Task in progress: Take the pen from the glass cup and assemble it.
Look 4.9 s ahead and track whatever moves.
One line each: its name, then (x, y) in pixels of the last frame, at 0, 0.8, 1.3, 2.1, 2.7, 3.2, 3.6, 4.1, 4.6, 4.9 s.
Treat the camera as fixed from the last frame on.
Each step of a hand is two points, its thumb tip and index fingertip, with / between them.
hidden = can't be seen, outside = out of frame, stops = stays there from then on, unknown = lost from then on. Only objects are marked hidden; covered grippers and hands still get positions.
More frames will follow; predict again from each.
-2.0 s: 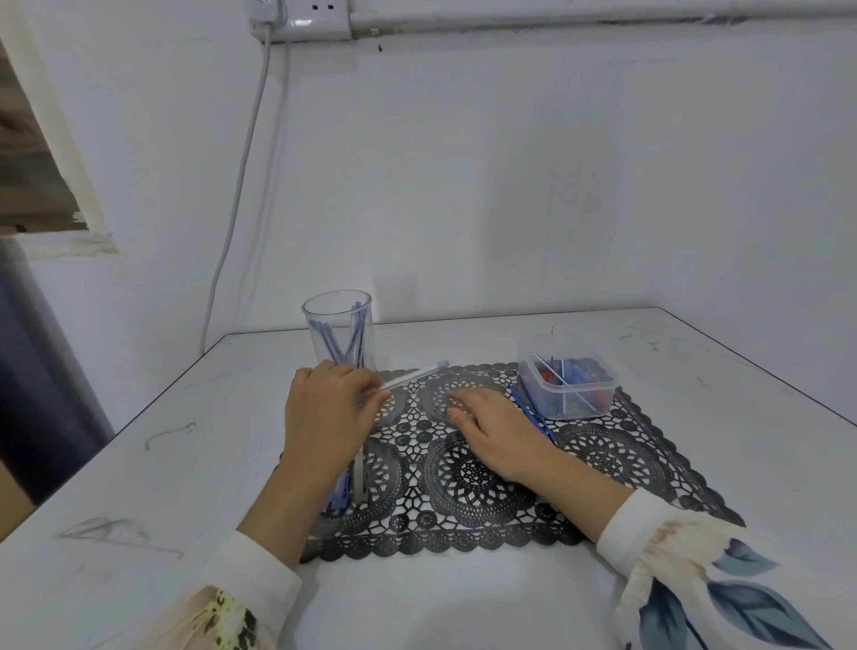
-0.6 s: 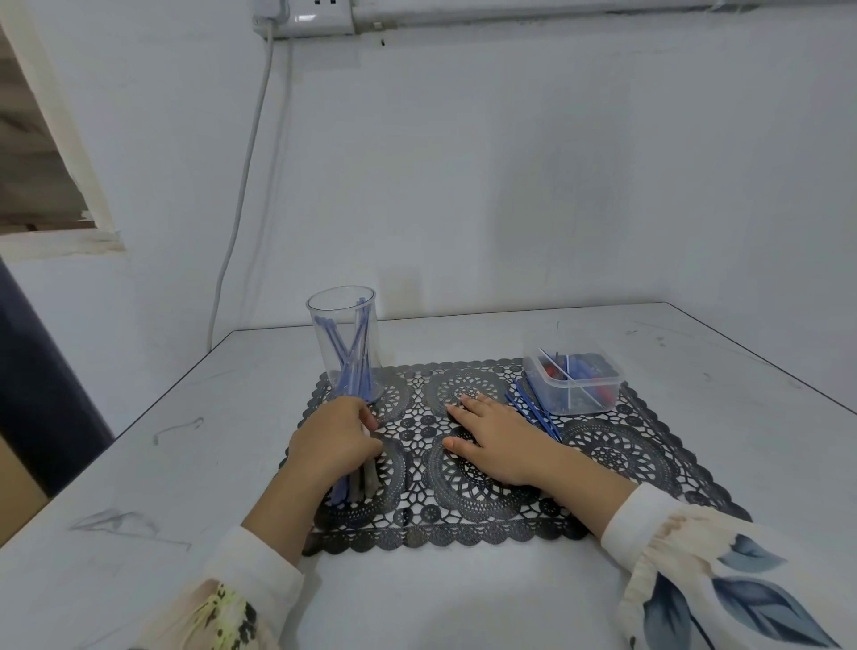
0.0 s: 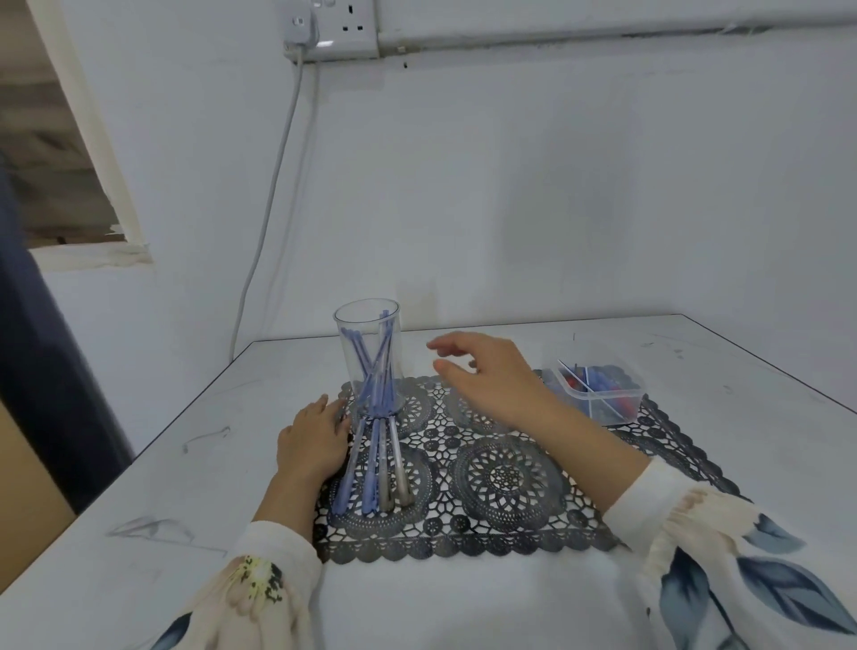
clear pen with light blue cap: hidden hidden hidden (399, 311) (456, 390) (459, 401) (464, 410) (456, 413) (456, 409) (451, 406)
small light blue pen end cap: hidden hidden hidden (445, 289) (513, 379) hidden hidden hidden hidden hidden
blue ink refill: hidden hidden hidden (403, 310) (467, 387) (471, 400) (474, 408) (467, 412) (466, 408) (461, 403)
left hand: (345, 412)/(341, 393) (344, 412)/(341, 395) (344, 412)/(341, 393) (380, 350)/(341, 316) (449, 391)/(443, 384) (454, 401)/(448, 396) (452, 404)/(438, 429) (443, 409)/(429, 436) (442, 405)/(429, 431) (437, 403)/(427, 428)
right hand: (435, 358)/(424, 341) (367, 334)/(354, 330) (357, 322)/(354, 332) (436, 298)/(429, 290) (504, 385)/(496, 377) (505, 397)/(496, 391) (506, 397)/(503, 399) (504, 410)/(490, 400) (511, 392)/(491, 381) (517, 403)/(480, 366)

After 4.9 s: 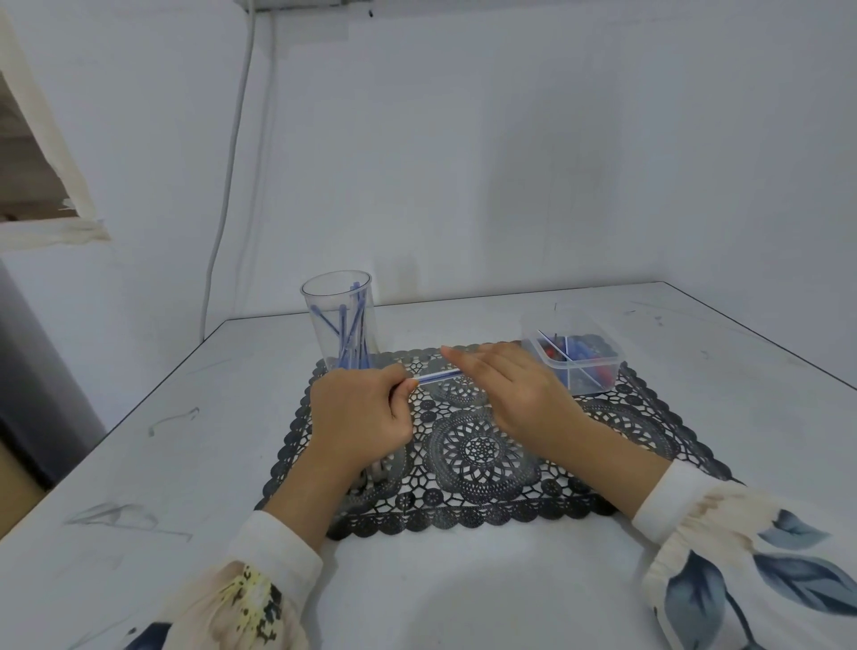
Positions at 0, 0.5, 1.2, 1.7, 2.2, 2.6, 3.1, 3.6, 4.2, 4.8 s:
clear pen with light blue cap: (422, 379) (424, 380) (426, 381) (422, 372) (421, 368) (420, 367) (418, 367) (407, 361) (402, 358) (409, 360)
small light blue pen end cap: hidden hidden (480, 374) hidden hidden hidden hidden hidden (482, 419) (484, 421)
blue ink refill: (433, 377) (434, 379) (435, 380) (433, 371) (432, 368) (432, 368) (431, 369) (432, 359) (425, 353) (432, 357)
left hand: (407, 376)/(398, 403) (408, 377)/(396, 405) (410, 377)/(397, 404) (416, 373)/(410, 375) (407, 368)/(410, 364) (403, 369)/(410, 361) (398, 368)/(408, 359) (387, 364)/(394, 357) (383, 364)/(387, 356) (394, 365)/(396, 356)
right hand: (491, 374)/(451, 337) (473, 371)/(460, 343) (479, 366)/(476, 366) (476, 366)/(469, 353) (479, 370)/(471, 366) (479, 375)/(470, 369) (481, 377)/(468, 367) (501, 355)/(478, 314) (473, 409)/(473, 410) (494, 372)/(478, 349)

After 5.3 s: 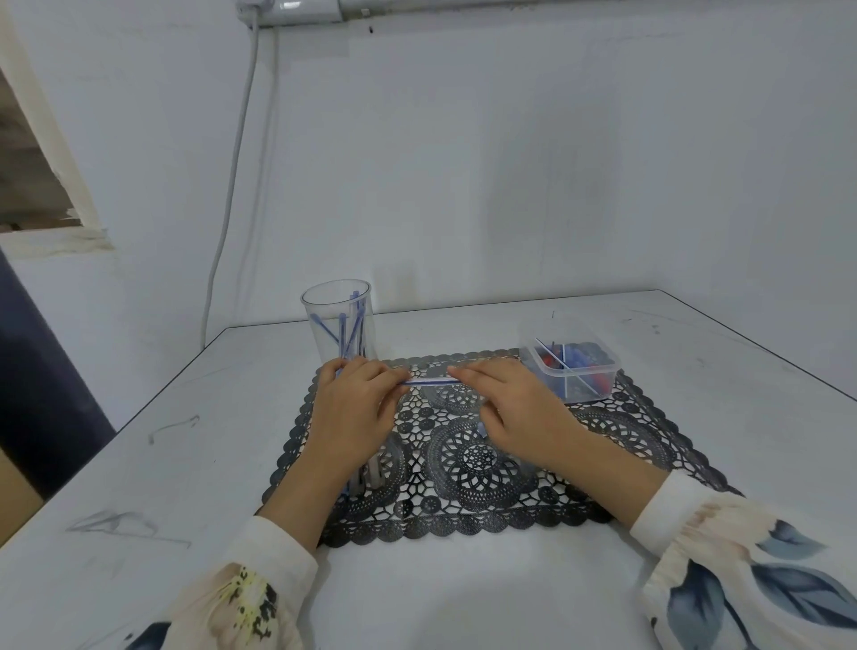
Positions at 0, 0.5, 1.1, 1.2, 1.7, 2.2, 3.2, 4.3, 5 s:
blue ink refill: (431, 382) (455, 383) (506, 364) (517, 368) (521, 416) hidden hidden hidden hidden
white ink refill: hidden hidden hidden hidden hidden hidden (568, 376) (516, 344) (513, 350)
right hand: (485, 397)/(453, 369) (478, 395)/(474, 384) (539, 374)/(520, 365) (541, 376)/(523, 370) (522, 407)/(512, 420) (526, 396)/(515, 402) (545, 356)/(566, 356) (485, 346)/(481, 335) (508, 366)/(461, 342)

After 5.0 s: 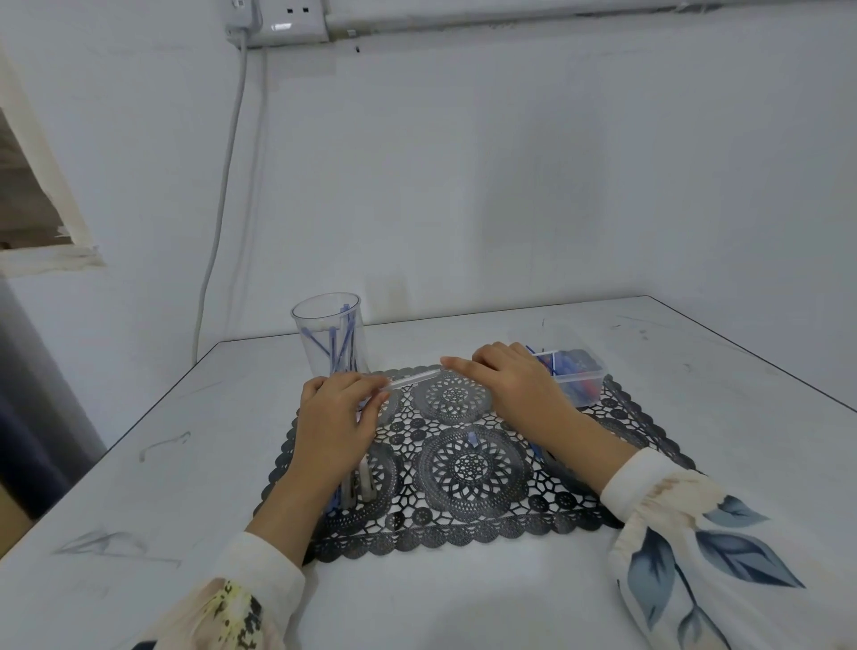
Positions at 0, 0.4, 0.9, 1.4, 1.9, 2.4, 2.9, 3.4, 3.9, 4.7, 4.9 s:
small light blue pen end cap: (473, 438) (473, 438) (473, 438) (473, 438) (473, 438) (473, 438) (473, 438) (473, 438) (465, 437) (460, 380) (457, 383)
white ink refill: (502, 359) (499, 360) (498, 365) (465, 366) (447, 373) (420, 387) (420, 389) (410, 385) (404, 383) (414, 389) (416, 391)
right hand: (498, 375)/(450, 352) (493, 372)/(448, 357) (493, 381)/(452, 359) (468, 362)/(471, 354) (463, 367)/(465, 362) (475, 390)/(440, 365) (470, 392)/(430, 357) (478, 392)/(457, 394) (464, 431)/(456, 435) (461, 390)/(452, 369) (459, 392)/(450, 374)

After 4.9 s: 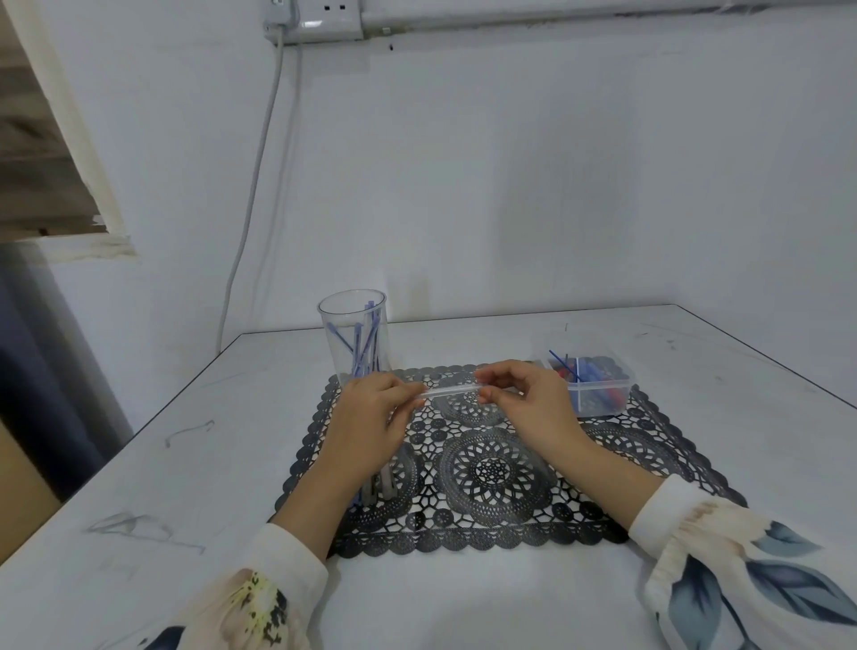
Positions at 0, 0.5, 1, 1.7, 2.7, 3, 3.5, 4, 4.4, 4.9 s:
clear pen with light blue cap: (430, 393) (426, 392) (422, 411) (423, 411) (427, 408) (428, 408) (429, 403) (427, 398) (377, 384) (316, 443)
small light blue pen end cap: (482, 385) (474, 384) (467, 394) (471, 395) (475, 397) (473, 400) (448, 382) (425, 364) (407, 351) (340, 396)
white ink refill: (439, 391) (434, 390) (430, 408) (431, 409) (435, 407) (436, 407) (436, 403) (434, 398) (381, 380) (320, 434)
left hand: (422, 396)/(427, 386) (418, 395)/(428, 386) (412, 410)/(429, 424) (416, 407)/(431, 423) (417, 406)/(428, 414) (418, 405)/(429, 414) (423, 401)/(430, 399) (424, 398)/(422, 394) (379, 386)/(376, 393) (329, 438)/(312, 445)
right hand: (483, 394)/(475, 376) (483, 386)/(471, 380) (476, 394)/(463, 401) (472, 393)/(456, 364) (471, 397)/(466, 390) (474, 393)/(468, 394) (469, 383)/(491, 417) (474, 384)/(475, 416) (447, 439)/(446, 392) (448, 445)/(443, 406)

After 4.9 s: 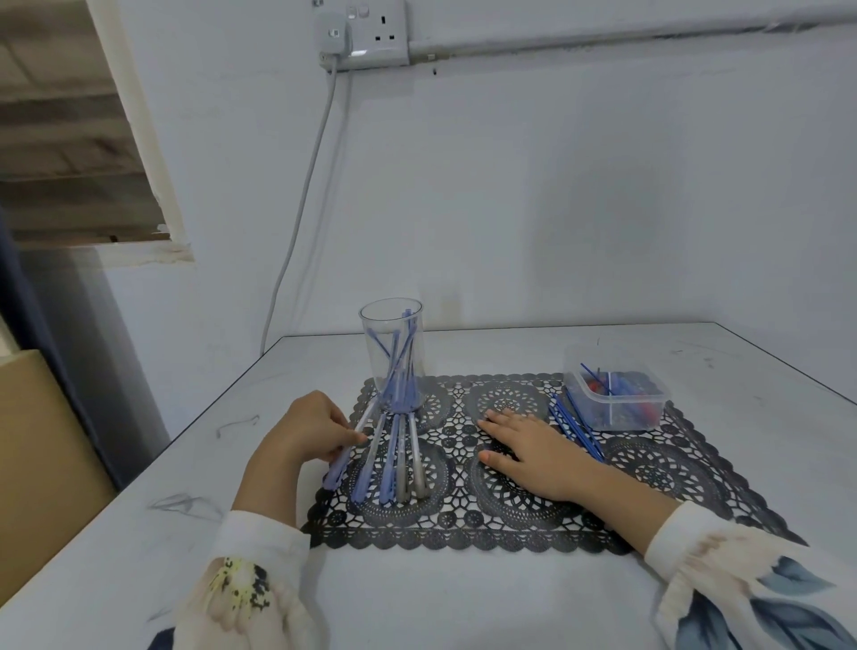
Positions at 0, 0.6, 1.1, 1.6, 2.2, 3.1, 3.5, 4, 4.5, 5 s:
clear pen with light blue cap: (354, 441) (370, 459) (377, 462) (377, 462) (377, 462) (377, 462) hidden hidden hidden hidden
small light blue pen end cap: (376, 398) (381, 420) (387, 420) (387, 420) (387, 420) (387, 420) hidden hidden hidden hidden
white ink refill: (358, 433) (373, 450) (379, 453) (379, 453) (379, 453) (379, 453) hidden hidden hidden hidden
blue ballpoint pen: hidden hidden hidden hidden (386, 358) (386, 278) (423, 321) (465, 381) (473, 403) (475, 412)
left hand: (366, 437)/(350, 443) (378, 449)/(365, 451) (370, 428)/(363, 435) (363, 411)/(350, 395) (364, 411)/(352, 394) (362, 398)/(350, 382) (422, 358)/(396, 326) (456, 385)/(453, 385) (471, 400)/(463, 408) (468, 398)/(454, 428)
right hand: (479, 451)/(474, 413) (479, 451)/(474, 413) (479, 451)/(475, 414) (426, 322)/(416, 313) (385, 338)/(377, 334) (394, 255)/(392, 254) (449, 302)/(443, 297) (495, 367)/(496, 362) (511, 404)/(504, 397) (517, 398)/(503, 397)

